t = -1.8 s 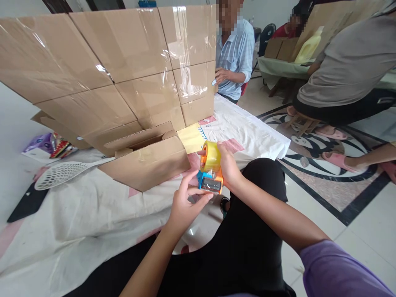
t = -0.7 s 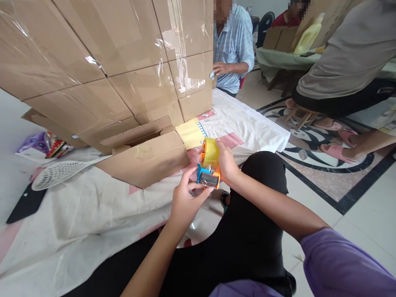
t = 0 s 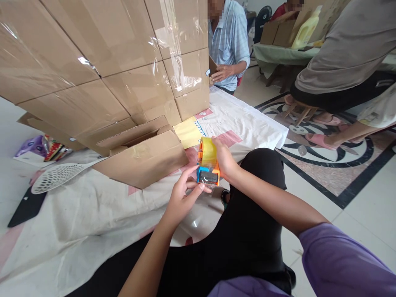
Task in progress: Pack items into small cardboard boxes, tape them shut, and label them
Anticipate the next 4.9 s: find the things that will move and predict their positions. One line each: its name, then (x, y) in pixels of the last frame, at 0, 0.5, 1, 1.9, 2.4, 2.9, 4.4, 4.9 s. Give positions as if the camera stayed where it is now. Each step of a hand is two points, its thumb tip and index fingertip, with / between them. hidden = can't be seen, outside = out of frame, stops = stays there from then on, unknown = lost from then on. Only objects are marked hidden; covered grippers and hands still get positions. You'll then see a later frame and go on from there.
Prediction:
orange and blue tape dispenser with yellow roll: (208, 162) (208, 160) (214, 141) (209, 145) stops
small cardboard box: (142, 154) (142, 154) (142, 154) (142, 154) (142, 154) (142, 154) (142, 154) (152, 161)
strip of clear tape: (206, 183) (204, 179) (197, 182) (134, 175) (143, 180) (136, 188) (127, 176) (125, 158)
left hand: (204, 183)/(199, 167) (203, 181)/(196, 165) (197, 179)/(188, 163) (125, 177)/(125, 156) (132, 172)/(122, 156) (118, 176)/(108, 159) (99, 171)/(107, 165) (112, 156)/(90, 146)
right hand: (213, 134)/(203, 144) (212, 134)/(204, 142) (213, 118)/(212, 128) (156, 186)/(150, 173) (144, 191)/(152, 194) (142, 196)/(153, 201) (148, 198)/(154, 197) (138, 152)/(142, 151)

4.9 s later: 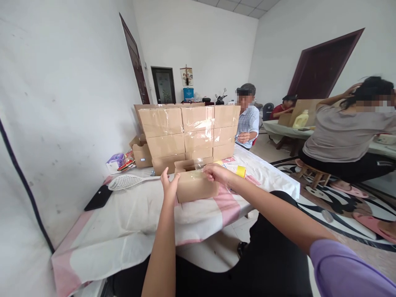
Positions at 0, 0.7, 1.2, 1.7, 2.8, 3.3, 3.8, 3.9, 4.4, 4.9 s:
left hand: (177, 173)/(168, 165) (181, 176)/(184, 171) (184, 181)/(185, 174) stops
right hand: (204, 171)/(205, 171) (200, 162)/(202, 163) (200, 173)/(204, 172) (195, 163)/(197, 163) (196, 176)/(199, 173) (196, 177)/(198, 174) (191, 173)/(194, 173) (192, 174)/(195, 174) (198, 177)/(199, 176) (193, 177)/(193, 170)

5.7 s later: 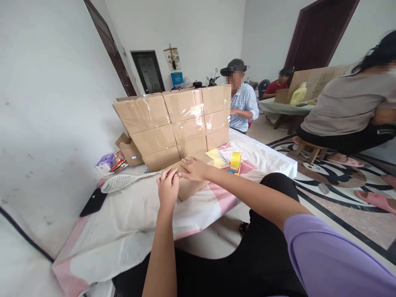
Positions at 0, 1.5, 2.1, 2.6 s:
small cardboard box: (190, 177) (202, 167) (252, 140) (240, 133)
strip of clear tape: (188, 167) (200, 162) (252, 131) hidden
left hand: (175, 176)/(179, 170) (160, 179)/(166, 177) (167, 182)/(170, 182) (168, 183)/(172, 183)
right hand: (180, 176)/(181, 164) (220, 183)/(223, 154) (250, 143)/(263, 135) (237, 137)/(250, 130)

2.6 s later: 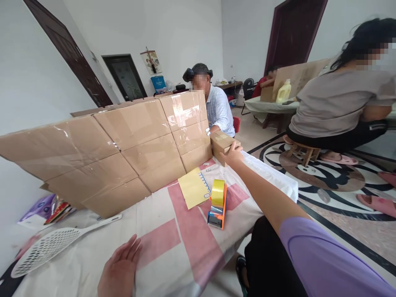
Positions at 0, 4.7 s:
small cardboard box: (59, 193) (141, 242)
purple tissue pack: (38, 210) outside
left hand: (115, 250)/(124, 246) outside
right hand: (220, 153)/(236, 142) (179, 242)/(177, 217)

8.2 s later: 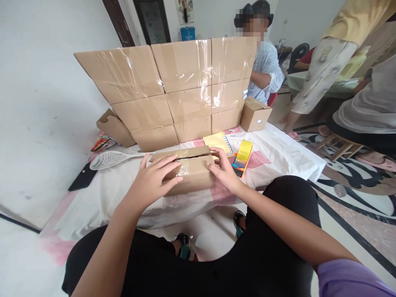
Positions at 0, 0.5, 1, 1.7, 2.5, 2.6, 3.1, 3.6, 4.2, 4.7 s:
orange and blue tape dispenser with yellow roll: (242, 158) (242, 158) (239, 159) (237, 158) (234, 158) (235, 158) (233, 166) (236, 179) (232, 174) (252, 154)
small cardboard box: (184, 171) (187, 169) (193, 168) (193, 170) (194, 170) (195, 172) (178, 170) stops
strip of clear tape: hidden hidden hidden hidden hidden hidden hidden hidden (234, 180) (245, 186)
left hand: (178, 175)/(182, 164) (186, 176)/(184, 160) (192, 175)/(185, 164) (193, 175)/(185, 165) (192, 174)/(185, 165) (193, 174)/(185, 165) (213, 180)/(213, 169) (238, 194)/(235, 194) (238, 180)/(234, 190) (251, 198)/(243, 207)
right hand: (207, 163)/(210, 151) (219, 154)/(222, 143) (246, 144)/(244, 147) (232, 157)/(234, 145) (233, 164)/(235, 150) (233, 164)/(234, 151) (232, 167)/(233, 157) (234, 183)/(233, 172) (241, 168)/(238, 173) (270, 144)/(252, 148)

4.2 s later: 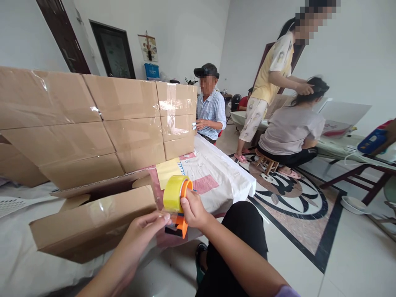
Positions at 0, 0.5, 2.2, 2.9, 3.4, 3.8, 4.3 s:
orange and blue tape dispenser with yellow roll: (177, 205) (196, 181) hidden (193, 181) (188, 178) stops
strip of clear tape: (172, 214) (184, 218) (183, 286) (150, 230) (144, 219) (158, 227) (163, 227)
left hand: (174, 215)/(173, 226) (186, 234)/(183, 245) (189, 265)/(182, 279) (148, 223)/(154, 216) (136, 232)/(146, 208) (141, 240)/(157, 224) (137, 237)/(159, 231)
right hand: (181, 199)/(181, 204) (206, 171)/(195, 175) unknown

